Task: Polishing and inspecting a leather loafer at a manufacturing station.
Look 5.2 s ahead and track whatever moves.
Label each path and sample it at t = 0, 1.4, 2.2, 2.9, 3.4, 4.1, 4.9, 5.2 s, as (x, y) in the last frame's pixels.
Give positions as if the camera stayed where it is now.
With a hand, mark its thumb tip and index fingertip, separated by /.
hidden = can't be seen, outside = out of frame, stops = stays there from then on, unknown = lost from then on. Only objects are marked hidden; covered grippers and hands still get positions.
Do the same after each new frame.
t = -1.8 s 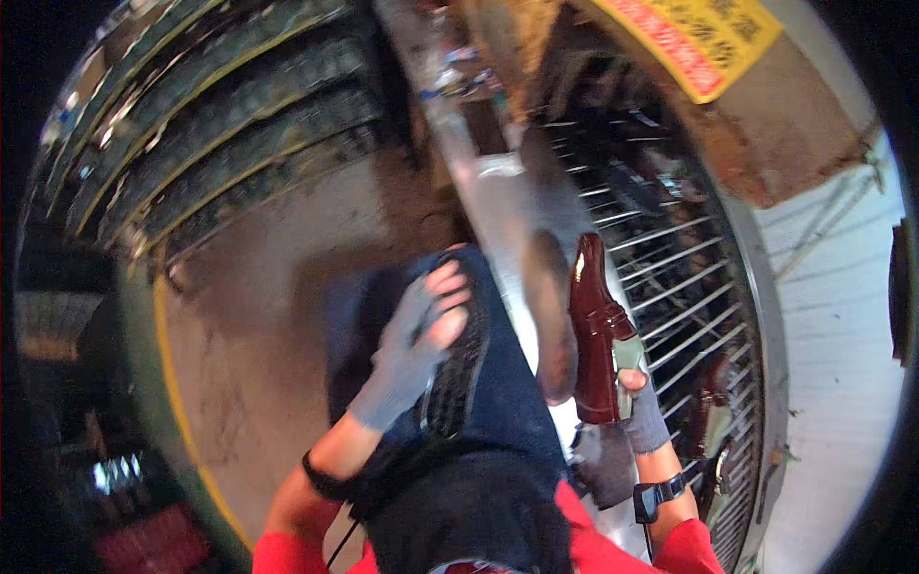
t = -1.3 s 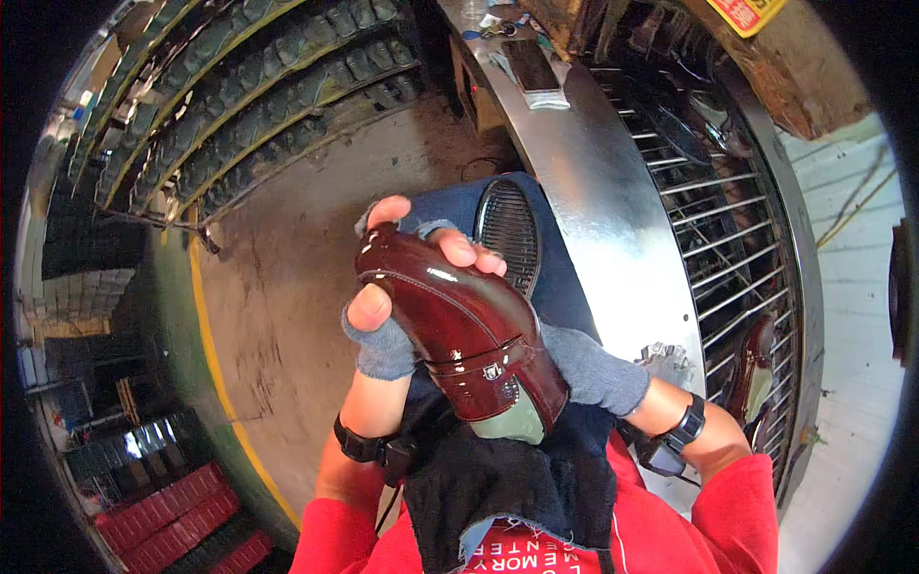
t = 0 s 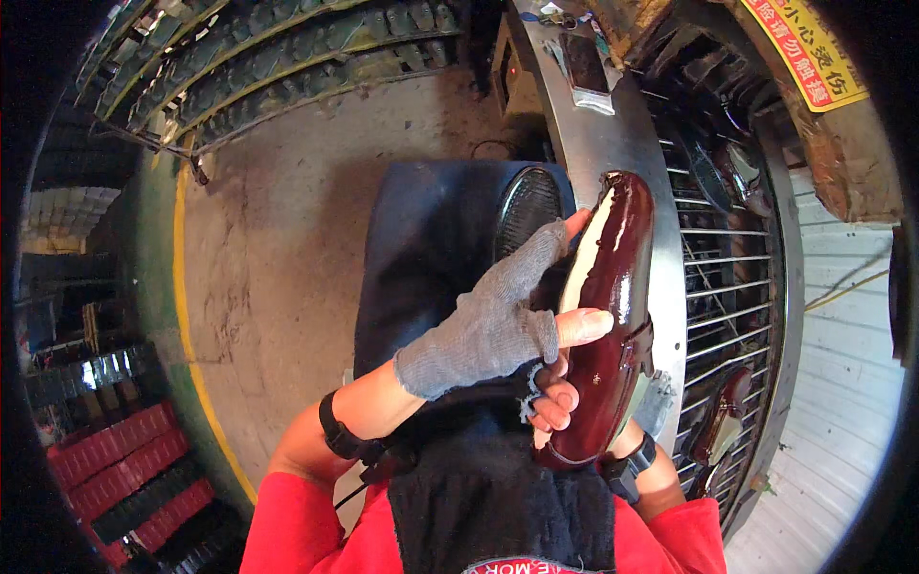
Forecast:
burgundy leather loafer on a green last: (603, 319) (532, 278) (527, 279) (525, 266) (535, 280) (501, 299) (579, 267) (573, 253)
black rubber sole: (527, 215) (480, 197) (483, 168) (482, 172) (493, 195) (491, 218) (540, 243) (535, 230)
left hand: (609, 320)/(587, 210) (465, 122)/(530, 128) (464, 117)/(526, 128) (472, 126)/(541, 136) (542, 227)/(560, 165) (516, 311)/(504, 186) (546, 209)/(546, 184) (521, 217)/(530, 204)
right hand: (589, 339)/(560, 366) (591, 253)/(516, 267) (577, 256)/(514, 271) (578, 253)/(523, 255) (584, 261)/(526, 262) (564, 275)/(494, 281) (583, 293)/(574, 216) (554, 295)/(566, 219)

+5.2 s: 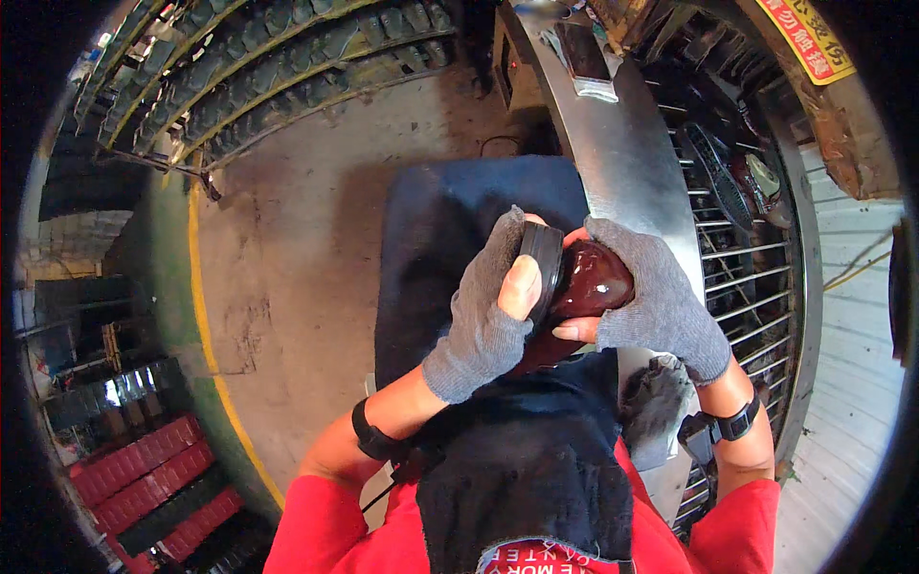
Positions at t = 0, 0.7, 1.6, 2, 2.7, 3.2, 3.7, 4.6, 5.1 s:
burgundy leather loafer on a green last: (583, 291) (579, 422) (539, 340) (526, 224) (466, 282) (500, 306) (486, 292) (546, 260) (540, 263)
black rubber sole: (540, 273) (526, 420) (479, 345) (497, 301) (521, 237) (528, 207) (440, 179) (508, 265) (504, 266)
left hand: (525, 257)/(537, 234) (538, 332)/(556, 334) (454, 224)/(504, 266) (451, 206)/(471, 191) (386, 236)/(459, 222) (463, 318)/(460, 241) (501, 240)/(466, 151) (480, 177)/(472, 156) (494, 253)/(483, 225)
right hand: (562, 339)/(576, 250) (542, 484)/(565, 368) (655, 239)/(532, 279) (439, 495)/(445, 407) (489, 342)/(537, 238) (503, 321)/(528, 176) (534, 277)/(491, 238) (580, 308)/(523, 281) (564, 289)/(534, 278)

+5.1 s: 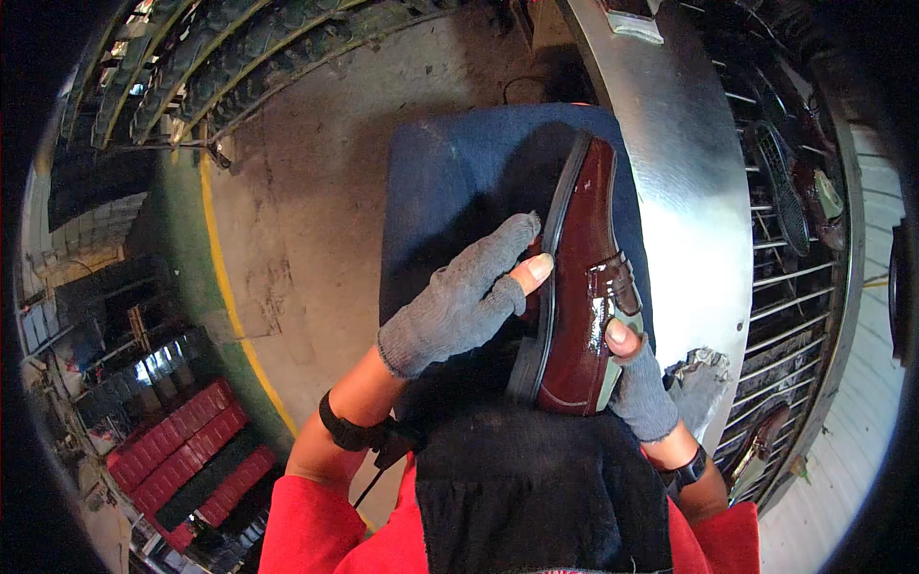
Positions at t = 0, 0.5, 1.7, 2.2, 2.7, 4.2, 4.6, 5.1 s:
burgundy leather loafer on a green last: (589, 280) (587, 271) (579, 267) (577, 263) (637, 232) hidden hidden (774, 427)
black rubber sole: (546, 280) (541, 274) (536, 268) (535, 260) (564, 194) hidden hidden hidden
burgundy leather loafer on a green last: (824, 205) (824, 205) (824, 205) (824, 205) (824, 205) (824, 205) (818, 209) (808, 255)
black rubber sole: (781, 189) (781, 189) (781, 189) (781, 189) (781, 189) (720, 217) (558, 214) (542, 230)
left hand: (535, 269)/(521, 223) (539, 261)/(532, 234) (523, 261)/(515, 232) (539, 245)/(541, 254) (547, 287)/(545, 226) (583, 208)/(598, 211) (564, 234)/(579, 236) (538, 231)/(550, 252)
right hand: (615, 324)/(579, 286) (604, 327)/(572, 289) (605, 320)/(574, 282) (597, 307)/(574, 273) (650, 281)/(605, 226) (718, 248)/(736, 177) (798, 219)/(823, 187) (795, 299)/(805, 271)

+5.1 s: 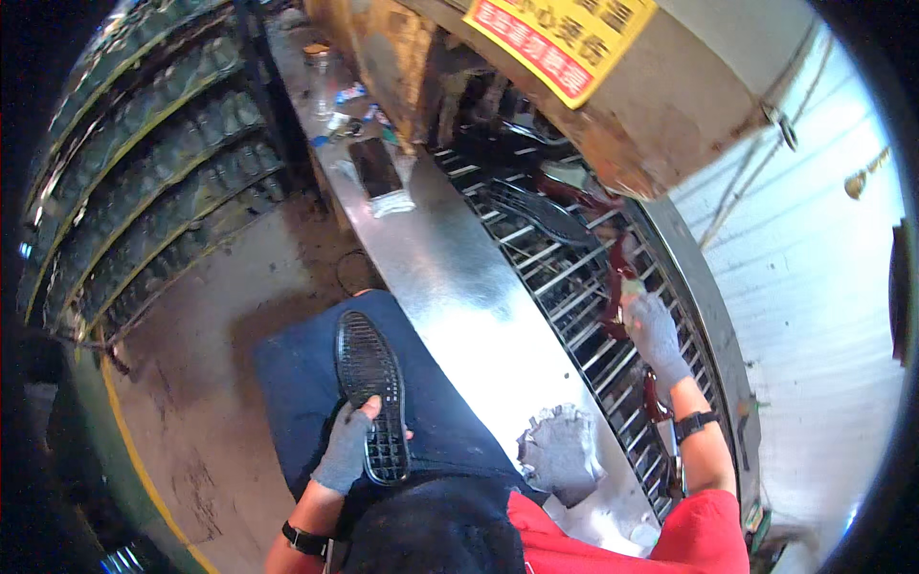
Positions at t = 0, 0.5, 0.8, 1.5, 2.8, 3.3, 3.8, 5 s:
burgundy leather loafer on a green last: (622, 287) (612, 302) (503, 355) (379, 438) (360, 413) (359, 440) (316, 455) (406, 451)
black rubber sole: (372, 395) (380, 399) (370, 406) hidden (304, 377) (303, 395) (292, 396) (358, 456)
left hand: (374, 395)/(392, 406) (373, 405)/(374, 389) (335, 388)/(338, 363) (302, 377)/(360, 324) (270, 333)/(335, 300) (360, 447)/(333, 356) (282, 503)/(215, 398) (368, 476)/(370, 417)
right hand: (631, 325)/(627, 300) (625, 313)/(606, 312) (576, 391)/(492, 380) (429, 421)/(395, 419) (405, 374)/(373, 383) (400, 403)/(371, 413) (439, 427)/(398, 434) (418, 505)/(388, 407)

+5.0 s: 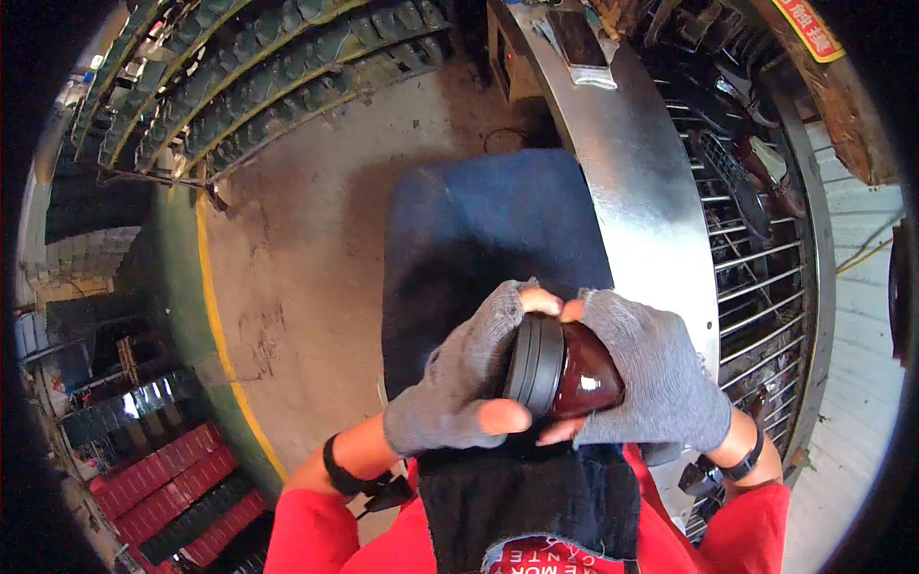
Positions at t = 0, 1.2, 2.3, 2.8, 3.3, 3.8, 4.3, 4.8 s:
burgundy leather loafer on a green last: (586, 373) (532, 216) (492, 307) (542, 321) (582, 275) (756, 380) hidden hidden
black rubber sole: (534, 366) hidden (500, 196) (494, 343) (539, 318) hidden hidden hidden
black rubber sole: (734, 184) (734, 184) (734, 184) (734, 184) (734, 184) (734, 184) (739, 179) (540, 231)
left hand: (535, 396)/(545, 314) (458, 220)/(482, 189) (442, 301)/(450, 237) (483, 129)/(519, 182) (542, 197)/(543, 151) (500, 228)/(513, 232) (510, 235)/(521, 231) (522, 225)/(539, 244)
right hand: (555, 440)/(571, 308) (471, 497)/(455, 393) (508, 313)/(527, 207) (561, 276)/(508, 281) (618, 282)/(584, 268) (749, 363)/(766, 355) (735, 217)/(739, 236) (759, 168)/(740, 181)

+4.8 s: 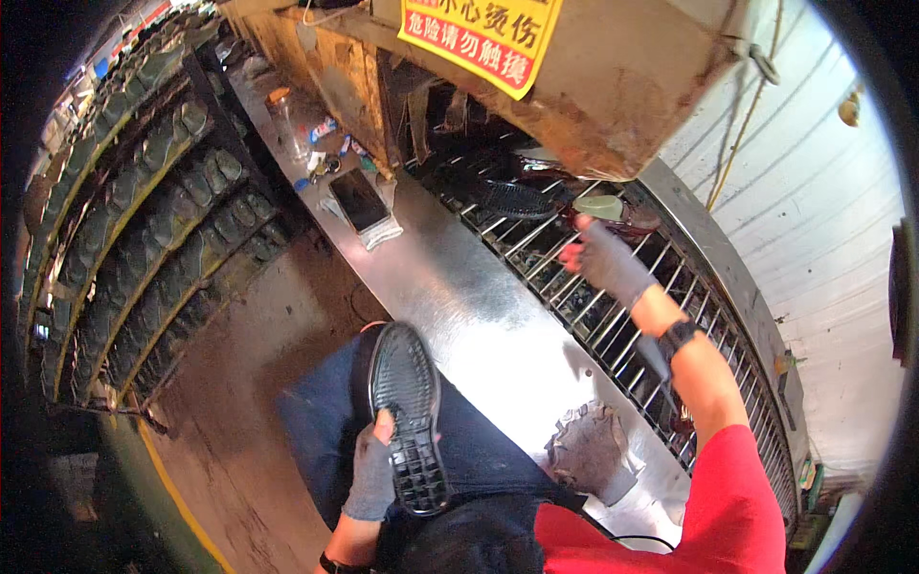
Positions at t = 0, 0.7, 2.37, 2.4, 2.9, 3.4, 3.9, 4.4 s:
burgundy leather loafer on a green last: (615, 214) (584, 275) (351, 460) (351, 462) (344, 477) (317, 511) (418, 433) (364, 436)
black rubber sole: (408, 416) (390, 422) (296, 410) (296, 413) (299, 435) (285, 468) (374, 405) (339, 436)
left hand: (395, 414)/(420, 414) (366, 425)/(359, 410) (268, 386)/(325, 348) (269, 387)/(326, 349) (359, 473)/(328, 383) (332, 524)/(275, 445) (364, 493)/(347, 391) (342, 426)/(363, 390)
right hand: (580, 218)/(574, 235) (612, 260)/(582, 265) (417, 413)/(390, 426) (417, 414)/(392, 427) (414, 433)/(392, 454) (392, 481)/(384, 474) (457, 397)/(438, 344) (406, 465)/(381, 393)

